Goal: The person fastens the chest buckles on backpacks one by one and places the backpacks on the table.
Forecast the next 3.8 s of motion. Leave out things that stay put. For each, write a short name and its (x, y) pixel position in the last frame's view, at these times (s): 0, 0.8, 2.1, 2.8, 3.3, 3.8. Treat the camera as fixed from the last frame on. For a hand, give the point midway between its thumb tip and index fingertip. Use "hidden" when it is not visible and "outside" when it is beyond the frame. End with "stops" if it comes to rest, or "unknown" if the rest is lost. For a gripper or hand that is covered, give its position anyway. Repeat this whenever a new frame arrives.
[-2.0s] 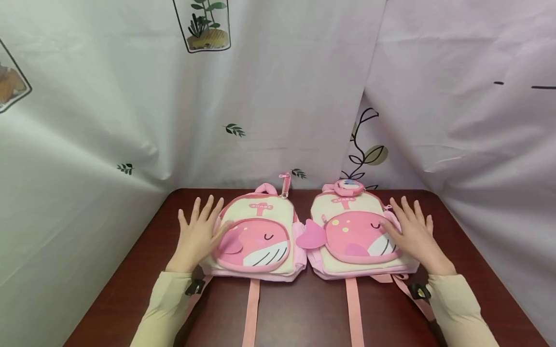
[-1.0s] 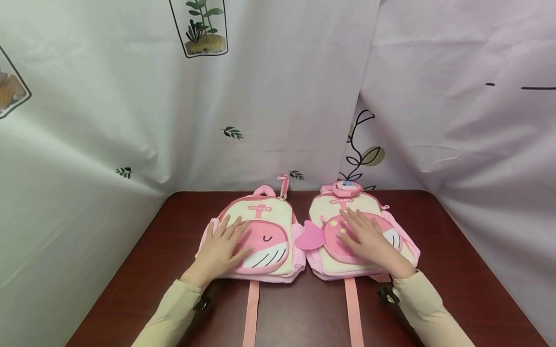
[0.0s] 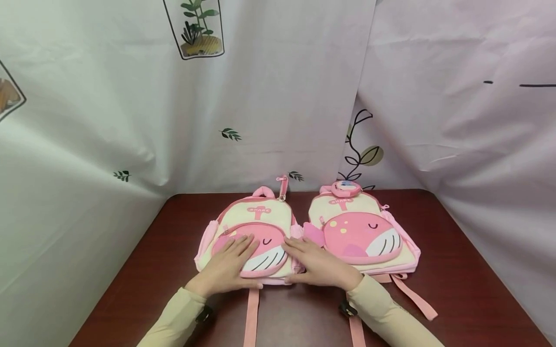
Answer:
pink whale backpack: (251, 239) (251, 238) (256, 230) (257, 220) (251, 216) (252, 217)
left hand: (255, 265) (251, 267) (237, 235) (223, 220) (215, 211) (230, 210)
right hand: (281, 265) (282, 266) (280, 231) (275, 212) (279, 189) (276, 184)

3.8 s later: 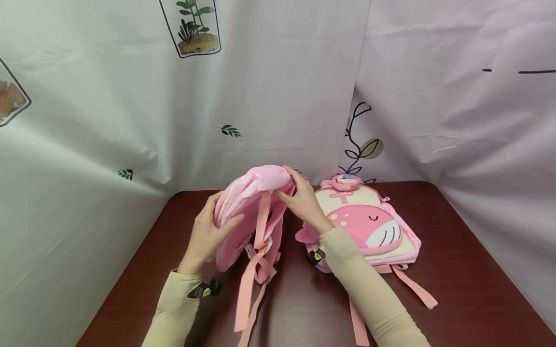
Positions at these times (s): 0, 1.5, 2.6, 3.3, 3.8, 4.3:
pink whale backpack: (252, 212) (246, 208) (254, 219) (251, 237) stops
left hand: (230, 205) (204, 192) (211, 210) (204, 251) (207, 247) (214, 252)
right hand: (275, 179) (273, 195) (271, 206) (271, 227) (269, 255) (272, 252)

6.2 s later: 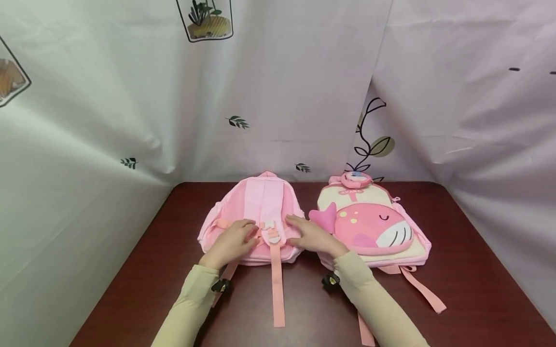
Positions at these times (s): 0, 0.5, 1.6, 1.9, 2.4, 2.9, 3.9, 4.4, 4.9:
left hand: (254, 236) (249, 237) (232, 227) (237, 225) (238, 218) stops
right hand: (282, 231) (283, 232) (281, 234) (281, 232) (275, 227) (263, 229) (259, 236) (263, 230) (266, 222)

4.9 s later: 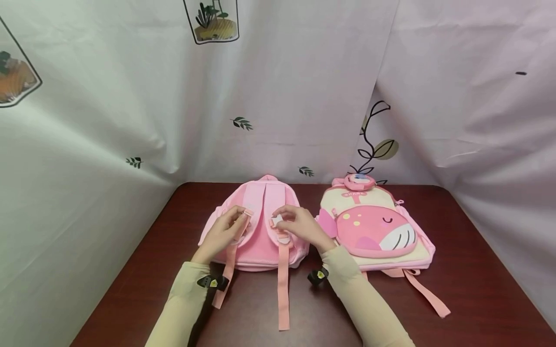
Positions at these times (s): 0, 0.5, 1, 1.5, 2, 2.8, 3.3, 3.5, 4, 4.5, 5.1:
right hand: (270, 223) (270, 216) (271, 216) (271, 215) (262, 228) (262, 237) (262, 235) (261, 235) (262, 228) (265, 221) (266, 219)

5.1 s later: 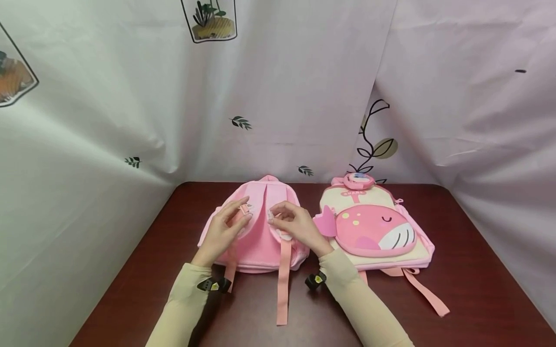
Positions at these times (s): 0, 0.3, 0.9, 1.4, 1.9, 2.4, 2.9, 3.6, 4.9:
left hand: (245, 209) (246, 213) (252, 216) (254, 217) (255, 217) (255, 217) (256, 218) (257, 218) (249, 240)
right hand: (265, 219) (263, 219) (264, 220) (264, 220) (265, 220) (264, 221) (265, 222) (264, 222) (259, 240)

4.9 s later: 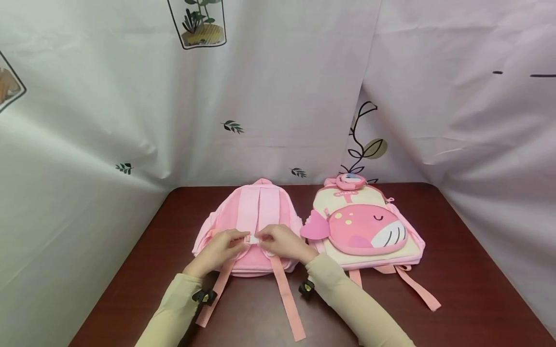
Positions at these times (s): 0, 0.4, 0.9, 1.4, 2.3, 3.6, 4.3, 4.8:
pink whale backpack with round charm: (366, 227) (366, 227) (366, 227) (366, 227) (366, 227) (365, 225) (367, 214) (378, 206)
left hand: (244, 243) (244, 242) (256, 232) (283, 226) (339, 250) (361, 264) (364, 246) (376, 234)
right hand: (253, 243) (252, 245) (274, 223) (324, 208) (406, 212) (409, 230) (415, 205) (421, 178)

